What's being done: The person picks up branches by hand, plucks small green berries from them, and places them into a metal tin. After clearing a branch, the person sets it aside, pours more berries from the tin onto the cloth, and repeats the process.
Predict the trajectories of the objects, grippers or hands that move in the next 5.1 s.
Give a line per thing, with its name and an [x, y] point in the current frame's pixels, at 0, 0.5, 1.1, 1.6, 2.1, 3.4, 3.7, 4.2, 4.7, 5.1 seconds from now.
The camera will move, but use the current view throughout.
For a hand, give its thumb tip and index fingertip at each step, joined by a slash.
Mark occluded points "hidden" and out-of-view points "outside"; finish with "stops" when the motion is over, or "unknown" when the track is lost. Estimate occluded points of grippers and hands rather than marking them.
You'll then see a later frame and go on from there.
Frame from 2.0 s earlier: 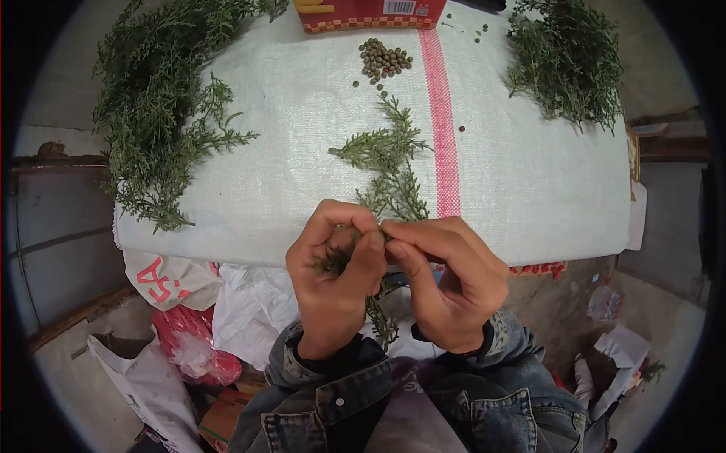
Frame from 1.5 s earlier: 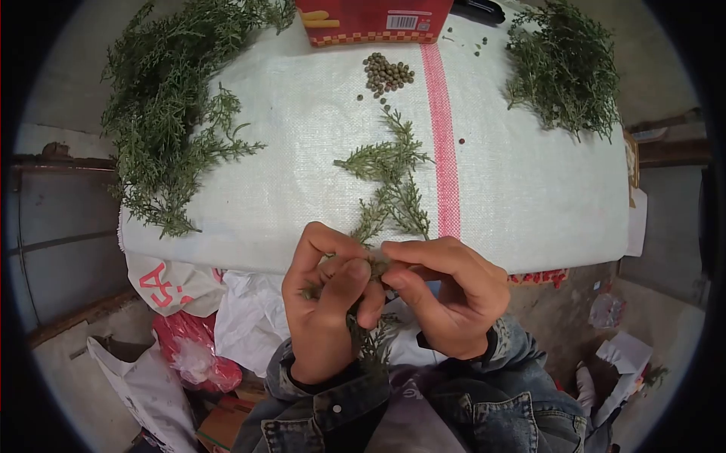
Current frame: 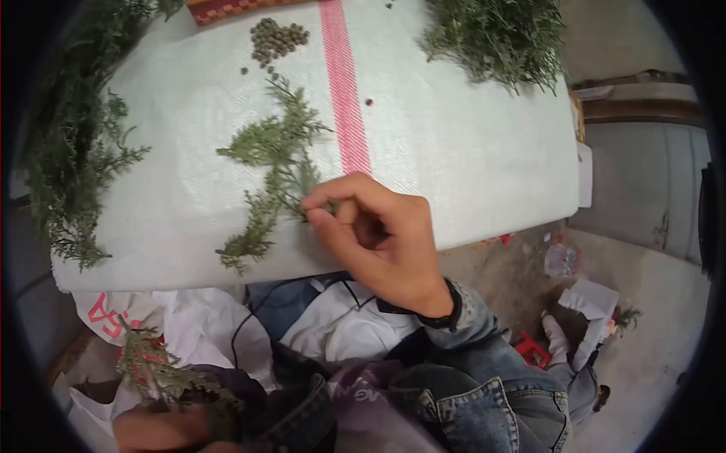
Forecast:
bunch of green cypress sprigs: [168, 376] [157, 350] [214, 273] [180, 288] [246, 317] [200, 303] [221, 309] [208, 319] [267, 313] [272, 322]
slender cypress sprig: [252, 230] [252, 230] [252, 230] [185, 228] [252, 264] [236, 286] [236, 315] [239, 326] [294, 325] [294, 338]
dark green cypress sprig: [298, 183] [298, 183] [298, 183] [327, 140] [316, 146] stops
right hand: [327, 211]/[320, 195] [324, 225]/[322, 201] [317, 227]/[321, 187] [349, 184]/[363, 155] [281, 270]/[258, 202] [278, 56]/[254, 39] [243, 47]/[235, 40] [239, 19]/[230, 10] [355, 188]/[341, 167] [324, 240]/[309, 211]

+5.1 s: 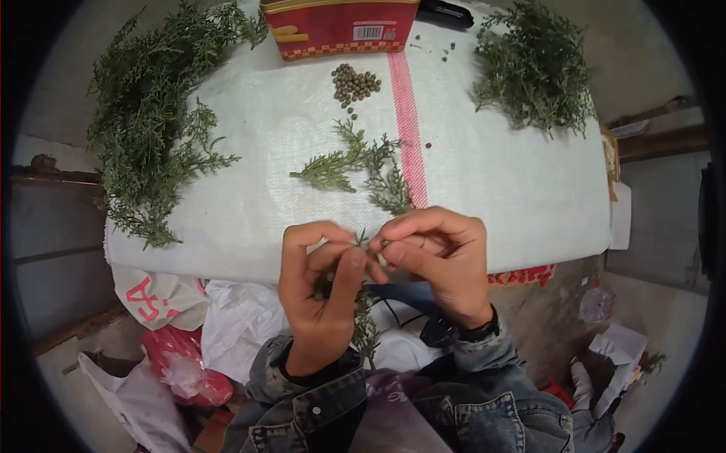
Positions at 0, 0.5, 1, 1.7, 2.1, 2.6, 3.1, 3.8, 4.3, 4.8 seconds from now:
bunch of green cypress sprigs: [346, 300] [343, 296] [346, 299] [350, 294] [338, 282] [344, 283] [310, 271] [294, 294] [282, 296] [307, 298]
dark green cypress sprig: [388, 178] [388, 178] [388, 178] [388, 178] [388, 178] [426, 182] [366, 255] [348, 289] hidden hidden
left hand: [366, 250]/[357, 238] [364, 249]/[354, 240] [365, 260]/[350, 250] [372, 254]/[363, 245] [358, 250]/[344, 198] [371, 251]/[344, 189] [352, 246]/[343, 215] [320, 256]/[329, 263] [283, 246]/[298, 263] [321, 254]/[324, 258]
right hand: [394, 244]/[386, 222] [390, 253]/[382, 231] [387, 266]/[380, 245] [381, 260]/[380, 240] [405, 202]/[416, 172] [440, 210]/[445, 193] [395, 283]/[391, 266] [379, 176]/[373, 163] [367, 121]/[357, 113] [408, 249]/[407, 234]

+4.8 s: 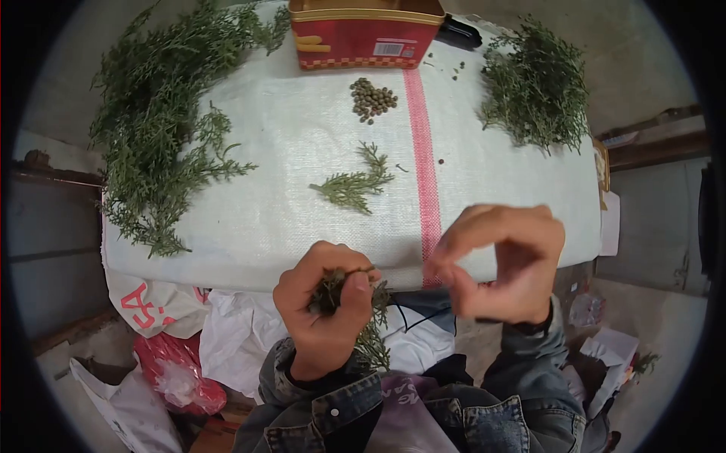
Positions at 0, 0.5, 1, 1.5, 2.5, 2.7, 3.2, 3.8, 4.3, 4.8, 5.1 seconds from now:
bunch of green cypress sprigs: [349, 308] [377, 311] [396, 312] [388, 306] [380, 304] [379, 303] [375, 303] [371, 301] [369, 296] [343, 322] [321, 326]
forked light green cypress sprig: [353, 183] [353, 183] [353, 183] [353, 183] [353, 183] [353, 183] [353, 183] [353, 183] [353, 183] [353, 183] [371, 203]
small green berry: hidden [433, 260] [440, 273] [432, 272] [422, 273] [425, 267] [412, 272] [409, 269] [398, 264] hidden hidden
left hand: [363, 266]/[364, 269] [394, 281]/[389, 278] [424, 283]/[420, 277] [417, 280]/[413, 277] [410, 278]/[405, 276] [409, 277]/[404, 272] [399, 273]/[382, 263] [398, 275]/[384, 266] [388, 267]/[378, 259] [343, 268]/[326, 269] [326, 282]/[297, 279]
right hand: [443, 260]/[445, 247] [429, 271]/[432, 255] [444, 285]/[436, 265] [436, 286]/[432, 265] [420, 281]/[420, 265] [427, 278]/[425, 259] [413, 281]/[411, 262] [412, 279]/[410, 265] [403, 272]/[396, 254] [397, 208]/[386, 166] [385, 211]/[389, 193]

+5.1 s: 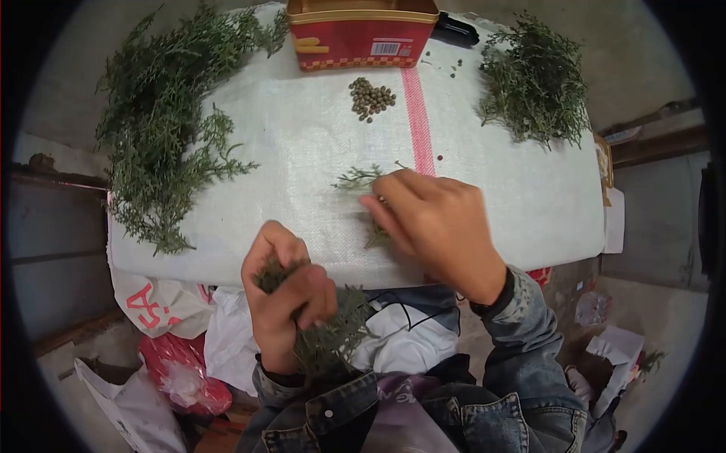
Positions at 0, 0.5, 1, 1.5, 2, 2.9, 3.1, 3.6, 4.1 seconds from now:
bunch of green cypress sprigs: [318, 317] [351, 298] [354, 286] [358, 282] [352, 279] [351, 283] [355, 286] [373, 295] [381, 292]
forked light green cypress sprig: [370, 198] [388, 233] [403, 233] [394, 245] [369, 285] hidden hidden hidden hidden
left hand: [323, 273]/[295, 270] [368, 237]/[360, 215] [379, 237]/[373, 215] [376, 235]/[372, 217] [350, 230]/[354, 230] [353, 229]/[362, 220] [356, 234]/[365, 224] [400, 260]/[398, 251] [408, 270]/[404, 257]
right hand: [383, 205]/[386, 188] [407, 268]/[408, 263] [419, 257]/[415, 252] [405, 278]/[398, 263] [412, 169]/[413, 155] [387, 117]/[386, 108] [398, 155]/[393, 147] [415, 261]/[418, 240] [417, 271]/[420, 252]

